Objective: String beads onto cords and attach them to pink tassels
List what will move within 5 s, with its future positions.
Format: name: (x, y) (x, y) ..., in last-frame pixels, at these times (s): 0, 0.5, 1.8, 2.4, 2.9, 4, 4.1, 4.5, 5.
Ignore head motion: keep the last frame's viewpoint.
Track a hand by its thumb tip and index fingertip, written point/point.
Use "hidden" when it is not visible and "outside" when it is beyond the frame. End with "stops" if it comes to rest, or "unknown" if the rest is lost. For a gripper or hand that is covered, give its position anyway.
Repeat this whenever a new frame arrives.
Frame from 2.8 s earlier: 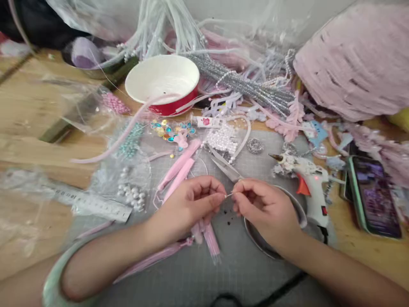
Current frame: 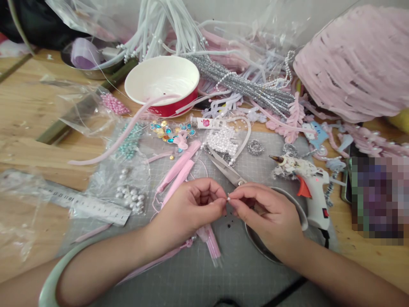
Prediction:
small white pearl bead: (228, 199) (230, 197) (243, 191) hidden hidden hidden hidden hidden hidden
pink tassel with cord: (203, 233) (203, 231) (204, 229) (202, 231) (202, 233) (197, 236) stops
left hand: (230, 202)/(225, 206) (233, 196)/(231, 204) (231, 195)/(230, 197) (232, 191)/(230, 200) (233, 195)/(230, 203) (231, 193)/(224, 205) (231, 193)/(225, 205) (231, 194)/(225, 206) (230, 195)/(224, 210)
right hand: (233, 203)/(228, 204) (233, 199)/(228, 201) (240, 195)/(243, 194) (232, 198)/(227, 194) (233, 199)/(233, 209) (231, 200)/(227, 201) (231, 200)/(228, 203) (231, 200)/(231, 208) (232, 201)/(233, 209)

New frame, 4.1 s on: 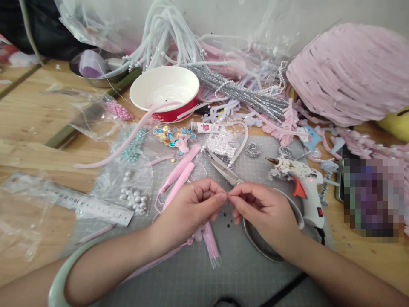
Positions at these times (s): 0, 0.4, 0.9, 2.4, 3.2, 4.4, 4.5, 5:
left hand: (230, 193)/(224, 204) (230, 193)/(224, 205) (229, 194)/(223, 209) (218, 204)/(219, 211) (223, 199)/(224, 208) stops
right hand: (230, 200)/(227, 203) (230, 200)/(230, 207) (231, 200)/(232, 208) (229, 201)/(223, 206) (230, 201)/(230, 193) (229, 204)/(227, 199) stops

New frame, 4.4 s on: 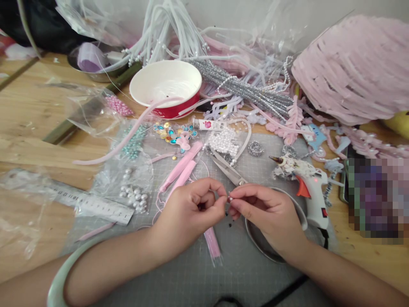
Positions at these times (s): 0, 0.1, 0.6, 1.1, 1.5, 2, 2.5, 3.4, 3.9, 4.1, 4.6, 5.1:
left hand: (226, 199)/(225, 204) (226, 199)/(225, 204) (226, 201)/(224, 205) (226, 205)/(223, 208) (227, 205)/(224, 208) (226, 205)/(223, 209) (226, 203)/(223, 208) (227, 203)/(224, 207) (229, 201)/(226, 208) (228, 202)/(227, 209) (223, 209)/(229, 208) (223, 203)/(225, 205)
right hand: (232, 204)/(230, 199) (231, 203)/(230, 199) (233, 204)/(230, 200) (233, 204)/(230, 200) (234, 204)/(228, 198) (234, 204)/(227, 199) (233, 204)/(229, 202) (234, 205)/(230, 202) (231, 205)/(230, 204) (232, 208)/(232, 209) (235, 210)/(239, 213) (232, 212)/(233, 205)

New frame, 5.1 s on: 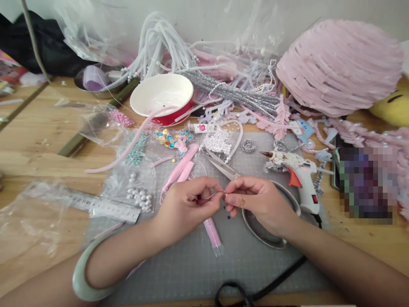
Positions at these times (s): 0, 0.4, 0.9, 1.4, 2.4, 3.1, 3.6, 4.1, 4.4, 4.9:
right hand: (225, 201)/(226, 196) (228, 195)/(226, 191) (226, 195)/(223, 188) (224, 195)/(223, 192) stops

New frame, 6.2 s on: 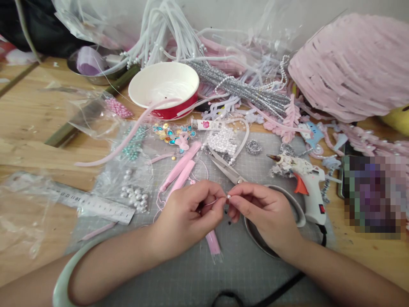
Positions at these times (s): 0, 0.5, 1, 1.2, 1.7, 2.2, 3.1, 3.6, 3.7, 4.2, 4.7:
right hand: (231, 201)/(228, 200) (232, 199)/(228, 199) (233, 201)/(232, 206) (234, 202)/(235, 207) (235, 202)/(235, 208) (234, 203)/(230, 200) stops

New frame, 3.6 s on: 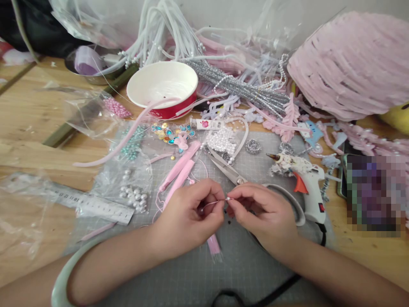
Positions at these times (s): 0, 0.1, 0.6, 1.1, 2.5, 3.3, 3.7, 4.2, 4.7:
left hand: (221, 206)/(222, 209) (221, 205)/(222, 210) (222, 199)/(226, 205) (223, 198)/(227, 205) (233, 197)/(226, 203) (233, 196)/(223, 201) (231, 197)/(222, 203) (231, 194)/(225, 201) (230, 191)/(223, 202)

